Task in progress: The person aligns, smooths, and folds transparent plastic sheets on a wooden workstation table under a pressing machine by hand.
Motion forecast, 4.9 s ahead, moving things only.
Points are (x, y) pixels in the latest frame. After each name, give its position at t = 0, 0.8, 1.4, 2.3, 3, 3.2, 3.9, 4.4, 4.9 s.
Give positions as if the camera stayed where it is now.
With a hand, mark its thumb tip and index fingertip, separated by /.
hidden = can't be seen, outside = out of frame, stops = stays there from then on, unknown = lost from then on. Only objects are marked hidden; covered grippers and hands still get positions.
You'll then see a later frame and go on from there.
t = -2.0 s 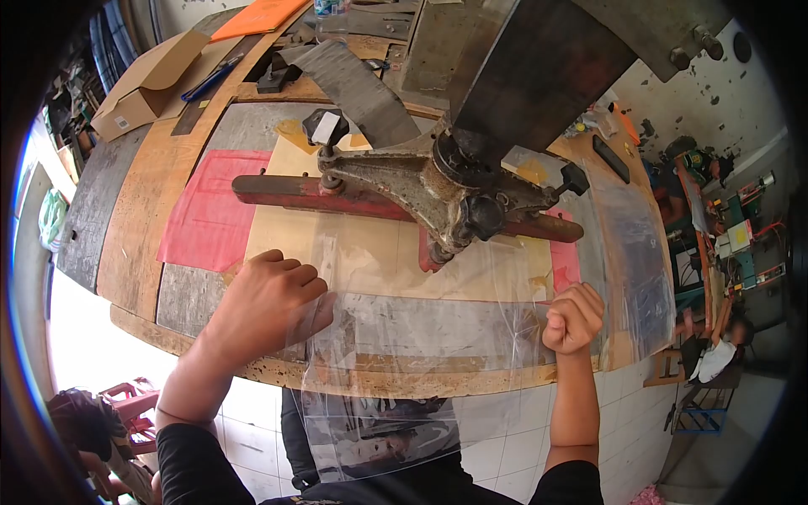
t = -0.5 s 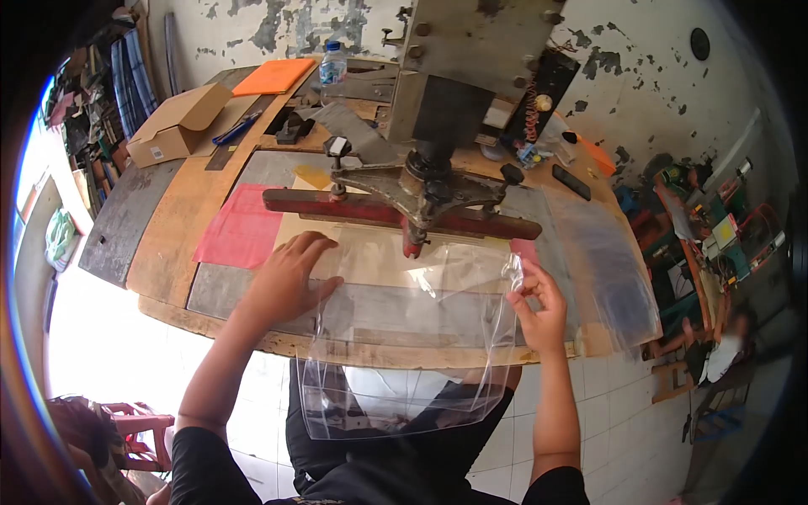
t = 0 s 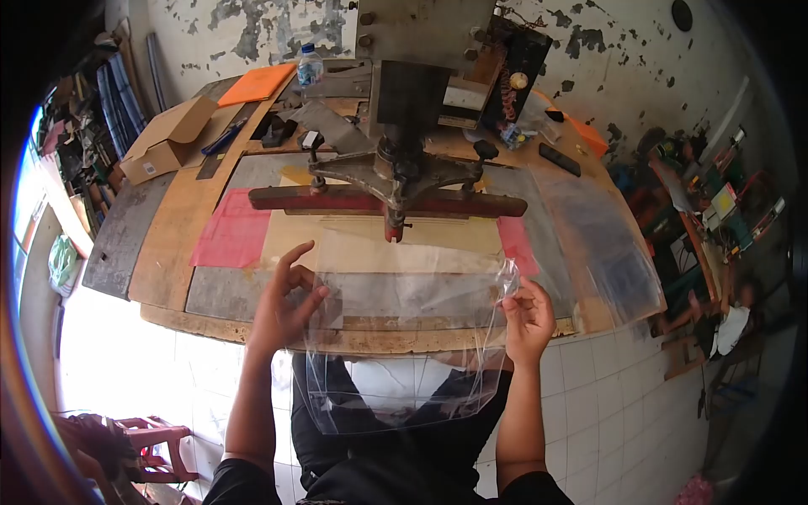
clear plastic cover: (407, 337) (410, 327) (404, 324) (400, 327) (384, 328) stops
left hand: (326, 296)/(310, 245) (313, 306)/(309, 267) (311, 302)/(309, 273) (315, 297)/(307, 258) (317, 295)/(301, 247) stops
right hand: (503, 301)/(521, 277) (509, 303)/(524, 285) (504, 305)/(507, 304) (505, 304)/(511, 298) (509, 296)/(517, 282) stops

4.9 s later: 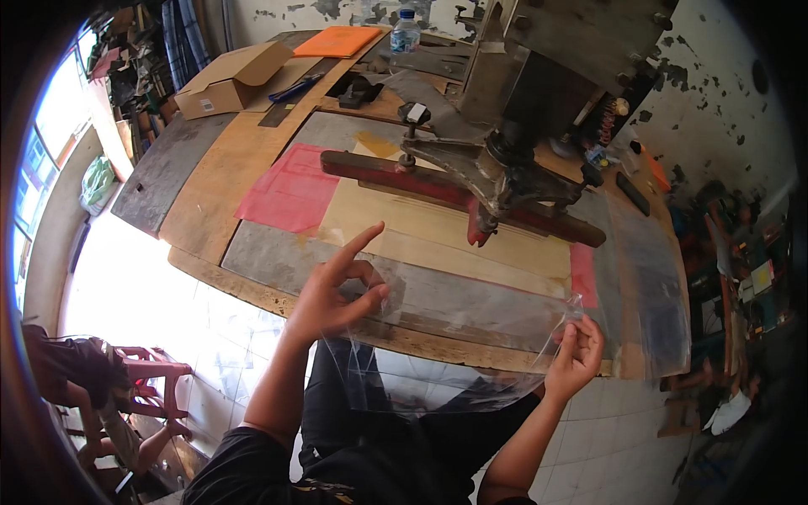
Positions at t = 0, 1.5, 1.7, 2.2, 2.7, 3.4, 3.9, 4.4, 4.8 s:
clear plastic cover: (447, 332) (465, 341) (468, 341) (474, 340) (474, 340) (476, 339) (477, 339) (473, 350) (488, 369)
left hand: (384, 293)/(376, 223) (396, 302)/(389, 229) (393, 302)/(388, 231) (395, 303)/(390, 235) (398, 304)/(392, 236) (397, 304)/(391, 236) (398, 305)/(392, 237) (407, 310)/(407, 252) (451, 432)/(472, 374)

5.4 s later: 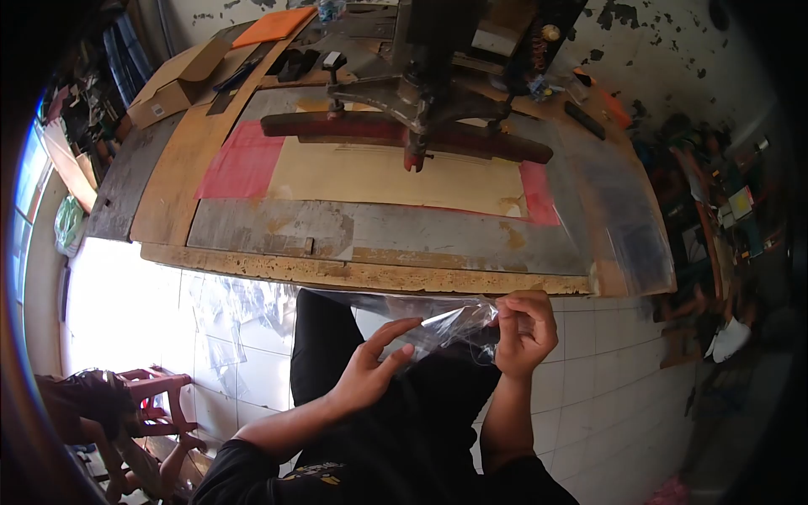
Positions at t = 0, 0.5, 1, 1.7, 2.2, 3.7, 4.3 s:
clear plastic cover: (427, 323) (398, 333) (387, 323) (386, 327) (398, 305) (371, 317) (383, 348)
left hand: (408, 347)/(418, 327) (371, 315)/(405, 324) (424, 396)/(437, 327) (427, 357)/(454, 321) (422, 347)/(432, 263) (413, 312)/(396, 298) (421, 325)/(409, 311)
right hand: (501, 302)/(507, 299) (485, 326)/(492, 321) (489, 314)/(494, 304) (483, 320)/(486, 312) (452, 341)/(483, 288) (458, 375)/(492, 296) (425, 351)/(426, 292)

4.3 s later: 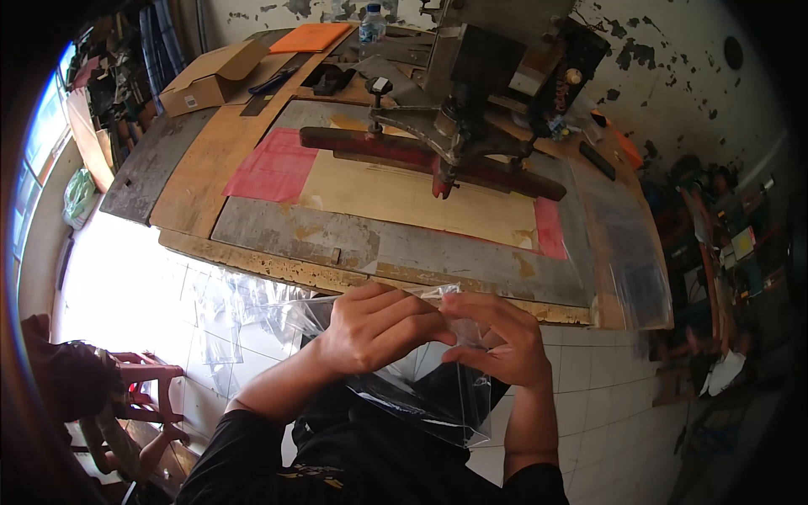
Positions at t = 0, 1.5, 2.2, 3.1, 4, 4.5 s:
clear plastic cover: (407, 353) (393, 348) (382, 336) (391, 340) (394, 348) (395, 351)
left hand: (443, 335)/(437, 320) (406, 385)/(405, 346) (403, 375)/(440, 341) (423, 366)/(451, 349) (420, 355)/(424, 342) (433, 349)/(426, 330)
right hand: (442, 360)/(450, 306) (432, 357)/(445, 313) (430, 371)/(443, 313) (425, 368)/(445, 324) (433, 357)/(439, 328) (437, 345)/(440, 326)

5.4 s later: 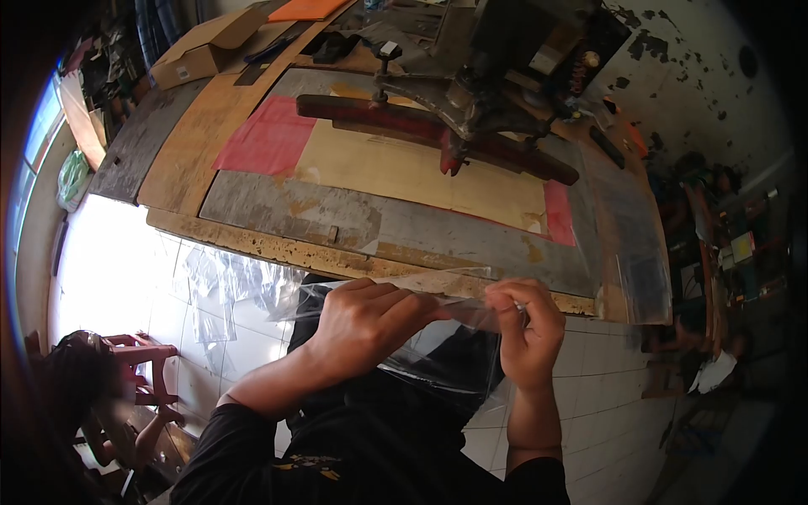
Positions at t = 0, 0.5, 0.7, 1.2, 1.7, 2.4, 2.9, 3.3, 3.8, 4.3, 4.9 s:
clear plastic cover: (410, 328) (441, 301) (440, 295) (437, 285) (433, 280) (425, 284) (422, 286) (421, 284) (427, 287) (432, 286) (425, 284)
left hand: (435, 315)/(423, 305) (390, 224)/(388, 218) (378, 217)/(373, 188) (376, 204)/(367, 182) (370, 206)/(368, 187) (357, 193)/(370, 192) (354, 189)/(366, 187) (352, 188)/(363, 191) (361, 194)/(370, 203) (373, 207)/(373, 210) (364, 197)/(366, 206)
right hand: (490, 297)/(493, 295) (545, 235)/(537, 238) (542, 234)/(534, 240) (546, 237)/(540, 240) (543, 242)/(543, 232) (528, 251)/(535, 246) (515, 251)/(525, 250) (524, 260)/(534, 265) (534, 248)/(542, 256) (535, 252)/(546, 257) (531, 257)/(537, 260)

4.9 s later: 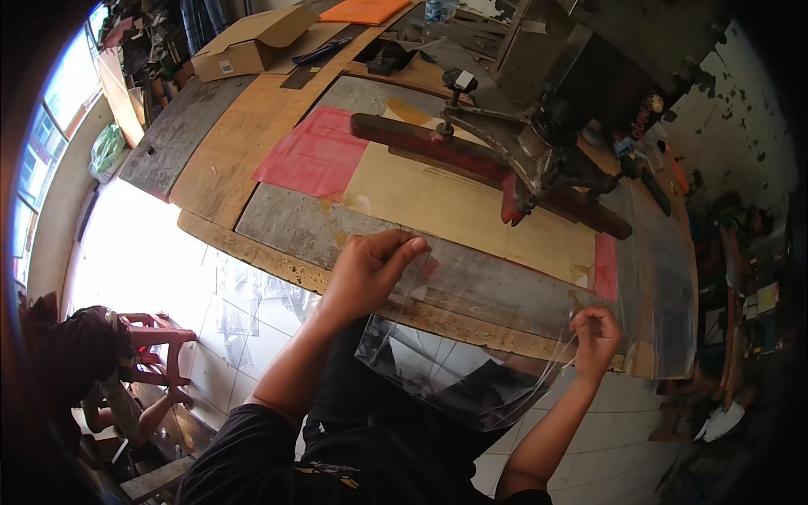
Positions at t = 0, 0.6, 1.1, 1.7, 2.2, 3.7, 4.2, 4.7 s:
clear plastic cover: (470, 336) (470, 335) (469, 334) (475, 337) (486, 340) (478, 338) stops
left hand: (420, 243)/(419, 249) (417, 241)/(416, 250) (417, 240)/(416, 249) (410, 231)/(412, 242) (405, 224)/(409, 240) (408, 230)/(409, 240) stops
right hand: (576, 315)/(580, 318) (572, 315)/(579, 318) (574, 314)/(579, 317) (584, 326)/(589, 325) (601, 322)/(600, 323) (595, 315)/(596, 318) (595, 303)/(594, 304) (596, 304)/(594, 304)

